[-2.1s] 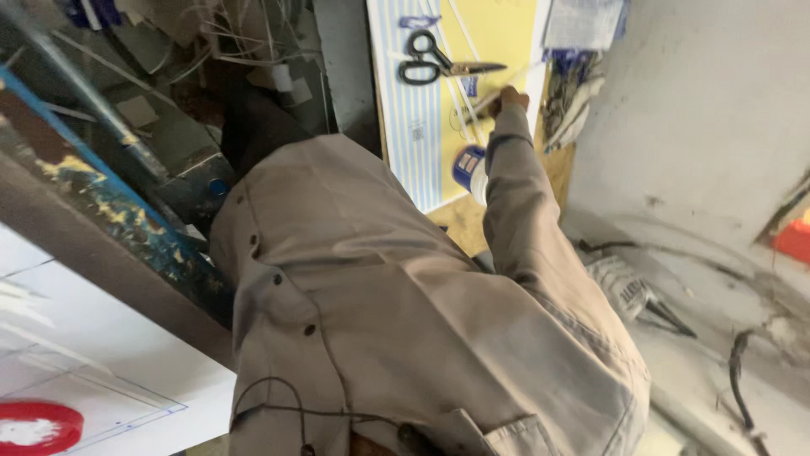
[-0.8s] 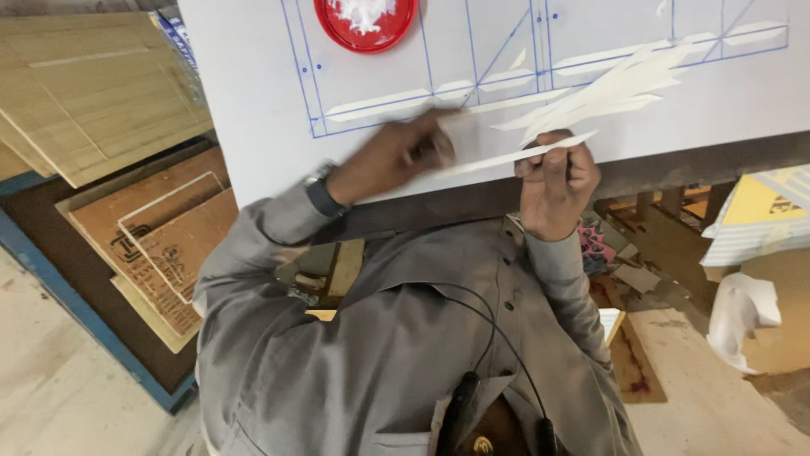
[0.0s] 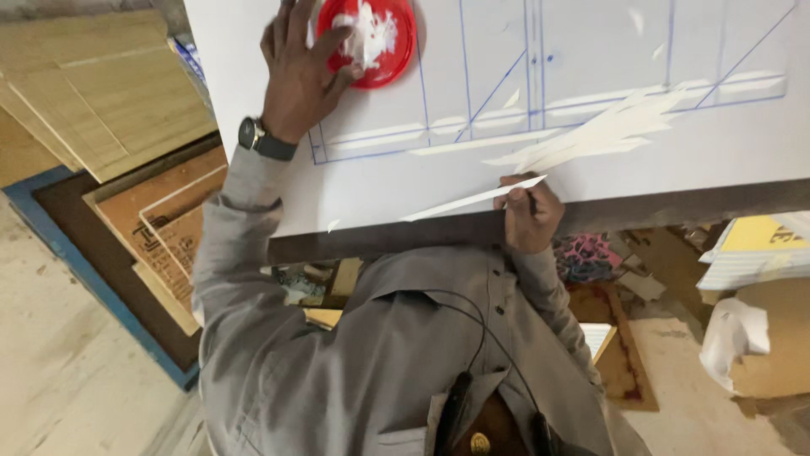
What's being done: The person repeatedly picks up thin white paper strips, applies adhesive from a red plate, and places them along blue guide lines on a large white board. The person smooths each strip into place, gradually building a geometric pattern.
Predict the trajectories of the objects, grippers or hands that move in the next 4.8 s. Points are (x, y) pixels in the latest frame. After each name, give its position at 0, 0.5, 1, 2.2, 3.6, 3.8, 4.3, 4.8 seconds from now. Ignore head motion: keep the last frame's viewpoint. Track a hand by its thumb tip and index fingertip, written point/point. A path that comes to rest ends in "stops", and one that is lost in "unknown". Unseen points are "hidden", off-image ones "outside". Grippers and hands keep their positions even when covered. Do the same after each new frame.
thin white paper strip: (475, 199) (481, 188) (504, 213) (512, 210) (674, 202) (682, 206) (574, 214) (626, 180)
left hand: (354, 72)/(342, 29) (495, 177)/(517, 153) (538, 194)/(561, 186) (542, 196)/(555, 190) (577, 196)/(572, 172) (571, 188)/(564, 164) (594, 215)/(610, 205) (577, 236)/(577, 235)
right hand: (517, 196)/(502, 188) (555, 171)/(539, 156) (563, 173)/(546, 177) (563, 158)/(559, 137) (609, 184)/(604, 181) (618, 183)/(613, 183) (606, 184)/(625, 173) (644, 152)/(660, 152)

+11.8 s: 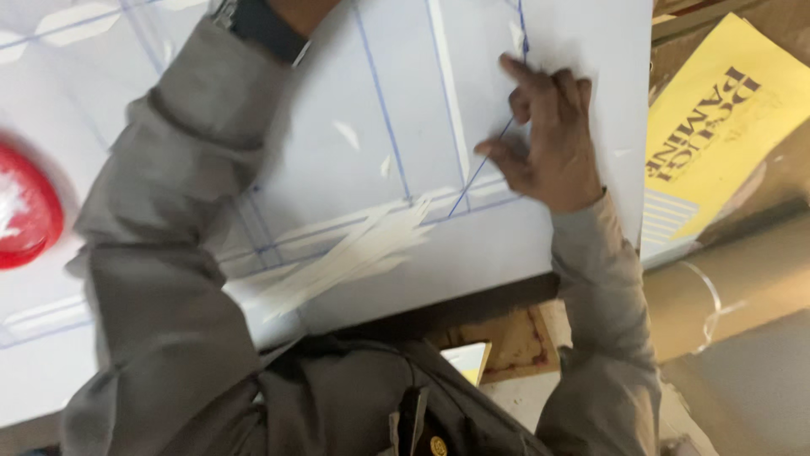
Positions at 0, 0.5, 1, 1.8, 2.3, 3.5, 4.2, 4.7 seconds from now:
thin white paper strip: hidden hidden hidden (327, 308) (341, 294) (331, 346) (406, 313) (469, 333)
bunch of white paper strips: (354, 253) (403, 239) (334, 310) (254, 347) stops
right hand: (467, 149)/(511, 60) (516, 98)/(539, 81) unknown

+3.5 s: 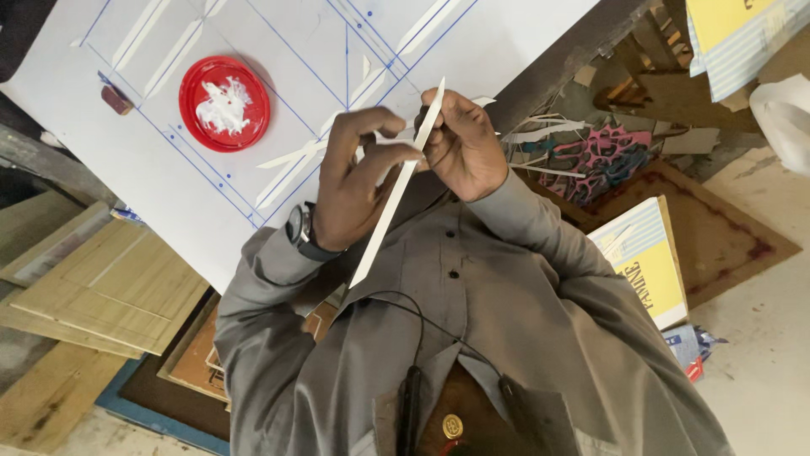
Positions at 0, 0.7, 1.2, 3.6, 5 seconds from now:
thin white paper strip: (400, 184) (450, 115) (516, 99) outside outside
left hand: (419, 168)/(416, 151) (409, 175)/(391, 171) (435, 144)/(398, 134) outside outside
right hand: (453, 101)/(432, 99) (518, 57)/(496, 42) (484, 116)/(481, 108) outside outside

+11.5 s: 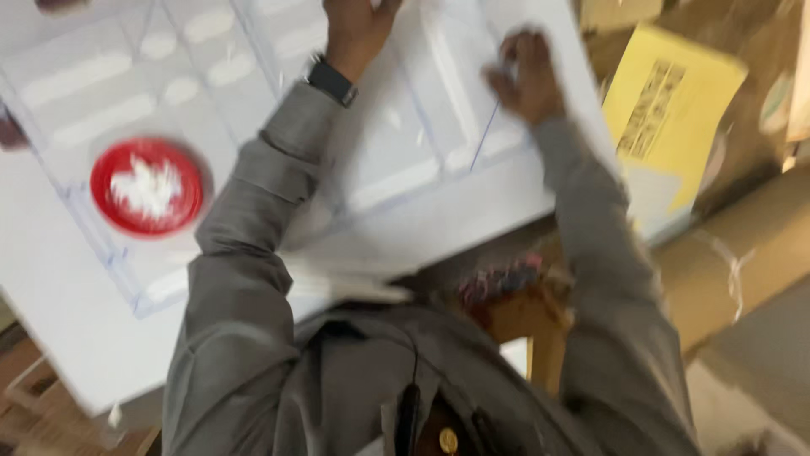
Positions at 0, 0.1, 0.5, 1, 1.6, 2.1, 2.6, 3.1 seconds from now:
thin white paper strip: hidden hidden (402, 209) (418, 195) (432, 212) (366, 260) (357, 281) (396, 265)
right hand: (482, 76)/(503, 54) (476, 91)/(493, 71) (454, 182)/(459, 165) (481, 203)/(480, 197) (499, 210)/(502, 206) (445, 211)/(438, 208) (443, 224)/(446, 217) (459, 214)/(468, 207)

